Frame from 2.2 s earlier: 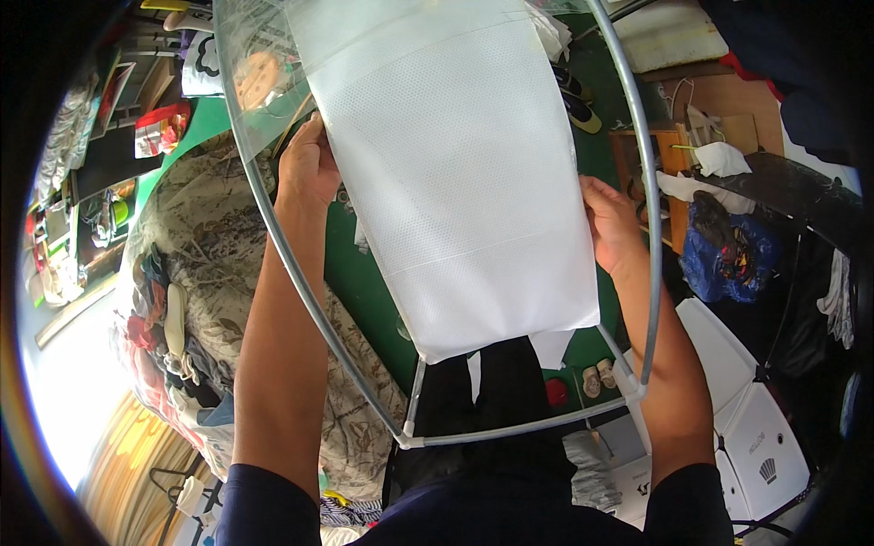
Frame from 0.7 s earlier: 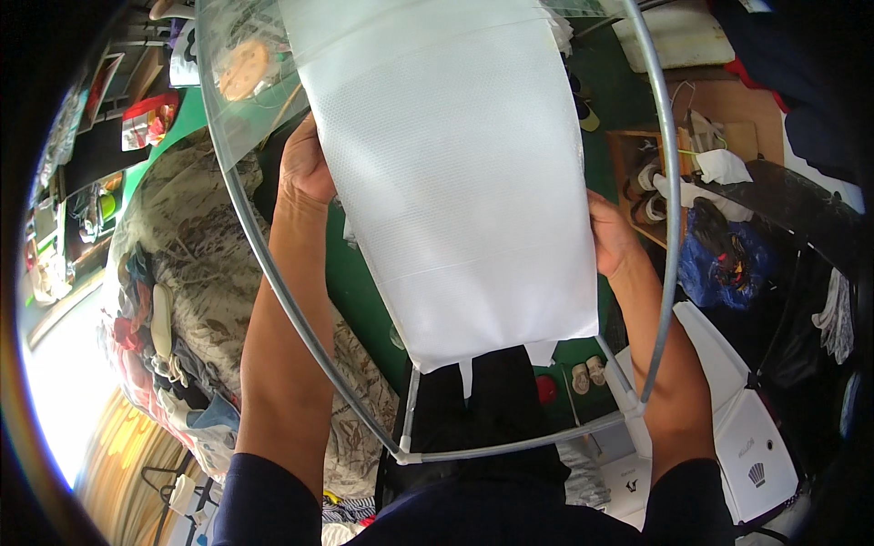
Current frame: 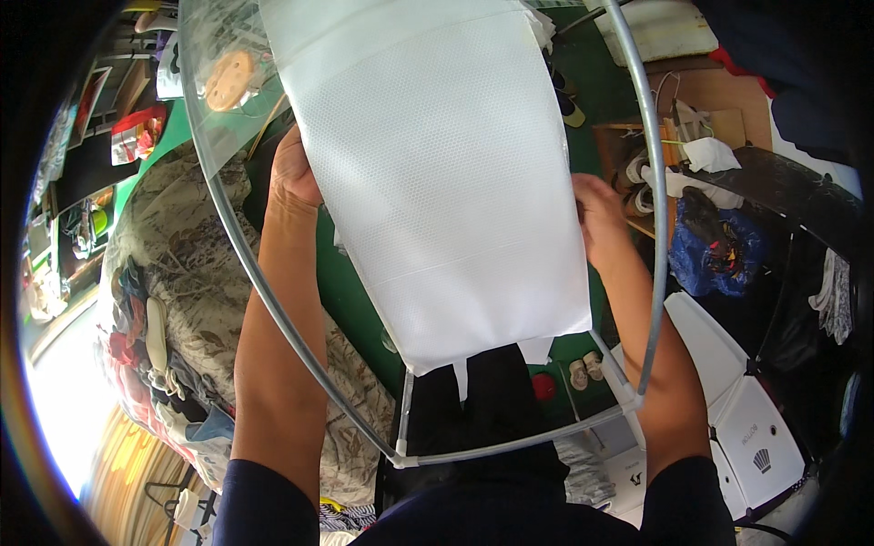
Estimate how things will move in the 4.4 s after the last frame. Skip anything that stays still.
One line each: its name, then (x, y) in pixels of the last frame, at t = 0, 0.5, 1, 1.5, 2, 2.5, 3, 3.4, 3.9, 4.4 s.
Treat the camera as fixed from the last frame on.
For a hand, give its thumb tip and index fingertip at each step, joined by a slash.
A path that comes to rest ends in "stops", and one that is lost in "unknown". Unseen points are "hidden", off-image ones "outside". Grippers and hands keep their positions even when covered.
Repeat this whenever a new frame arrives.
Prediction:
left hand: (314, 110)/(341, 103) (284, 112)/(302, 111) (292, 183)/(310, 188) (391, 333)/(393, 337) (384, 330)/(390, 338) (387, 329)/(392, 336) (391, 327)/(396, 328) (392, 326)/(406, 318) (398, 325)/(410, 315) (381, 333)/(389, 332)
right hand: (571, 177)/(561, 180) (564, 188)/(555, 177) (576, 97)/(570, 91) (530, 30)/(534, 31) (526, 32)/(524, 35) (529, 31)/(520, 34) (521, 33)/(502, 40) (520, 38)/(500, 47) (517, 42)/(507, 49) (520, 31)/(515, 31)

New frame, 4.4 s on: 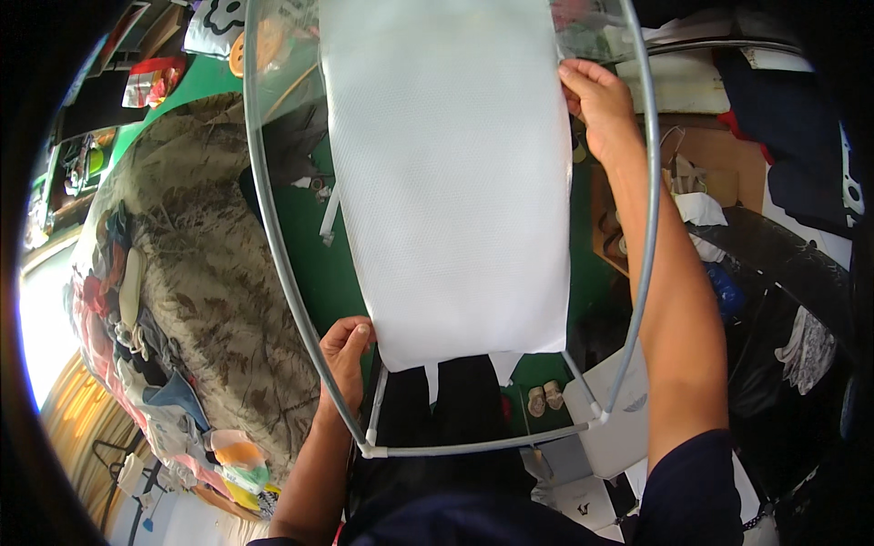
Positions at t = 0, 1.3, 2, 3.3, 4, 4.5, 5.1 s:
white textured liner sheet: (448, 130) (448, 175) stops
left hand: (364, 324)/(371, 324) (385, 312)/(388, 317) (369, 309)/(379, 307) (374, 355)/(391, 351) (365, 362)/(383, 354) (364, 359)/(384, 352) (359, 357)/(377, 347)
right hand: (558, 67)/(553, 66) (497, 388)/(494, 385) (475, 429)/(473, 424) (466, 280)/(479, 277) (461, 283)/(478, 282) (465, 299)/(485, 290) (400, 409)/(409, 412)

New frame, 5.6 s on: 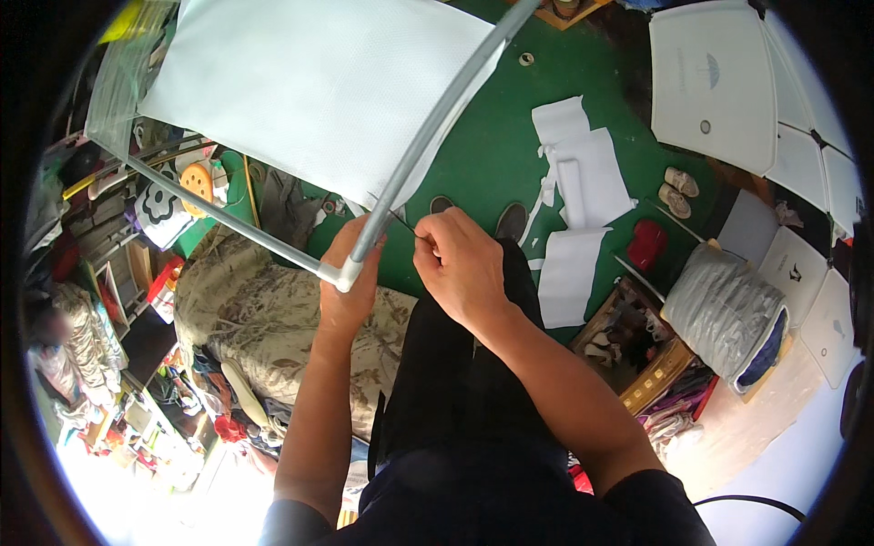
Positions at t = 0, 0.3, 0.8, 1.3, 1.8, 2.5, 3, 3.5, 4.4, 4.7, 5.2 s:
thin black cutter blade: (402, 221) (399, 215) (395, 216) (396, 218) (396, 221) (406, 225) (420, 238) (401, 195) (391, 197) stops
left hand: (377, 241)/(377, 221) (378, 237)/(380, 220) (381, 236)/(381, 217) (379, 236)/(380, 217) (376, 238)/(375, 217) (377, 237)/(376, 218) (382, 240)/(382, 219) (405, 255)/(388, 223) (441, 257)/(409, 224) (441, 257)/(408, 223) (414, 255)/(386, 229)
right hand: (424, 240)/(428, 236) (427, 237)/(429, 233) (419, 238)/(424, 232) (422, 237)/(426, 234) (423, 241)/(429, 238) (438, 244)/(438, 242) (446, 256)/(453, 253) (437, 186)/(435, 182) (409, 167)/(397, 171) (406, 169)/(398, 173) (413, 174)/(404, 174)

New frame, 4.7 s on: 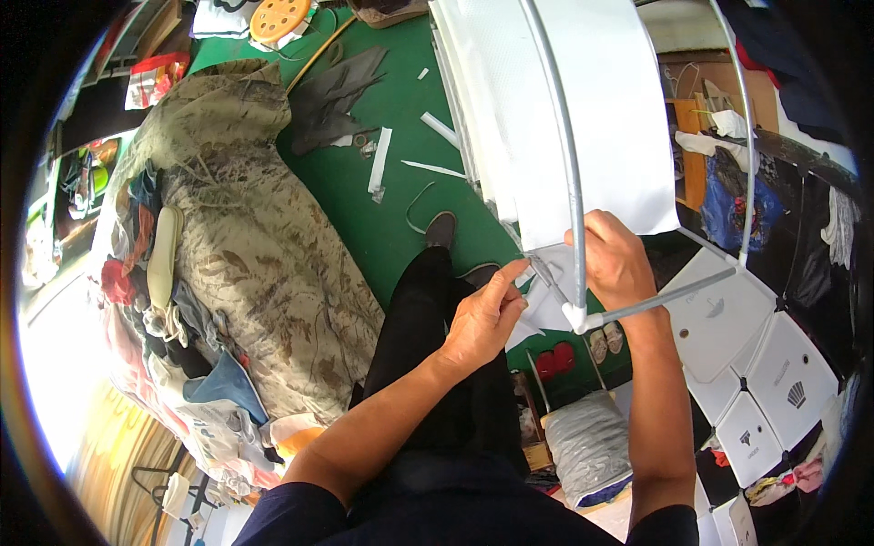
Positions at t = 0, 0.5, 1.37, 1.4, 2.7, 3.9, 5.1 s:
thin black cutter blade: (546, 247) (542, 241) (539, 243) (538, 245) (537, 248) (539, 249) (541, 221)
left hand: (518, 304)/(521, 264) (505, 288)/(508, 255) (510, 257)/(529, 252) (509, 257)/(528, 252) (517, 250)/(526, 245) (509, 255)/(514, 253) (482, 287)/(486, 285)
right hand: (582, 245)/(576, 242) (578, 249)/(576, 245) (561, 247)/(555, 243) (560, 247)/(554, 244) (553, 247)/(550, 244) (558, 244)/(552, 242) (575, 230)/(566, 222)

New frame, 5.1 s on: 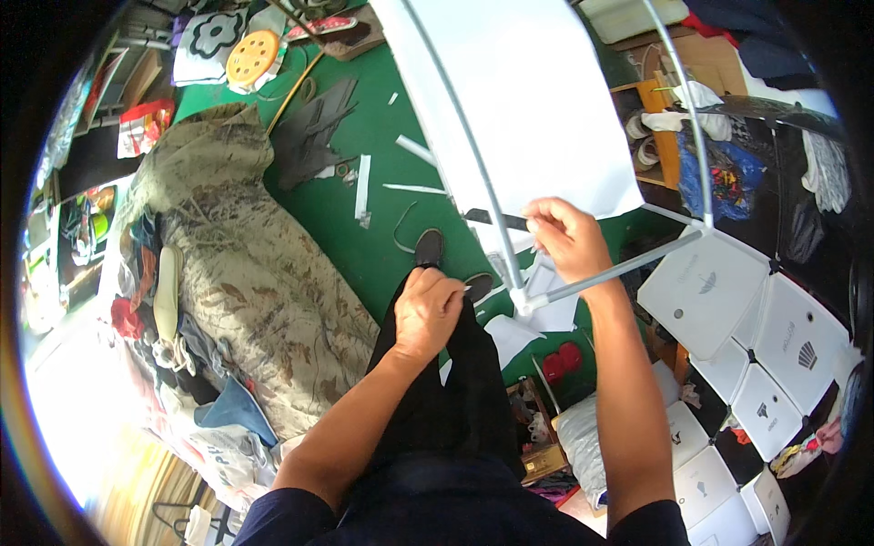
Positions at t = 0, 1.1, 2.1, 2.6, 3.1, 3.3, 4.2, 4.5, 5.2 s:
thin black cutter blade: (498, 220) hidden (633, 216) (629, 207) (629, 207) (628, 205) (622, 208) (625, 223) (608, 237)
left hand: (455, 292)/(458, 289) (587, 253)/(600, 242) (603, 254)/(614, 241) (599, 255)/(612, 241) (596, 256)/(612, 241) (596, 255)/(612, 241) stops
right hand: (533, 223)/(524, 218) (634, 252)/(643, 252) (634, 236)/(643, 239) (632, 227)/(638, 230) (632, 226)/(638, 230) (630, 224)/(637, 228) (630, 227)/(634, 229) (632, 247)/(639, 248) (608, 257)/(614, 258)

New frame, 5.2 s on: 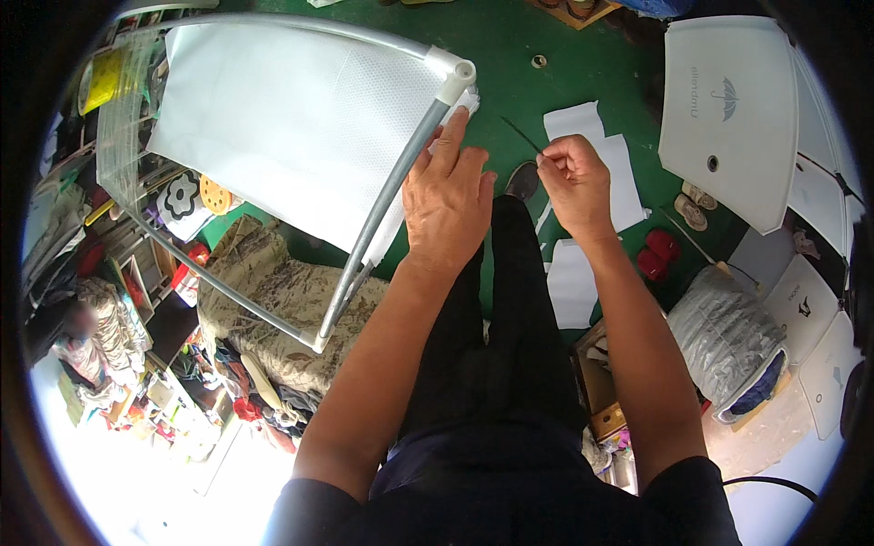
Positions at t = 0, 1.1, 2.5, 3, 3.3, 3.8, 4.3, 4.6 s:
thin black cutter blade: (523, 136) (555, 108) (479, 99) (486, 88) (506, 75) (453, 50) (459, 50) (462, 50)
left hand: (484, 179)/(485, 157) (507, 188)/(498, 163) (568, 165)/(529, 136) (569, 166)/(530, 137) (564, 165)/(527, 136) (532, 147)/(499, 117) (481, 109)/(463, 84) (474, 97)/(462, 83)
right hand: (542, 157)/(548, 156) (579, 123)/(582, 121) (512, 65)/(504, 57) (510, 56)/(511, 53) (522, 64)/(521, 58) (475, 63)/(478, 60) (482, 64)/(487, 64) (488, 67)/(490, 63)

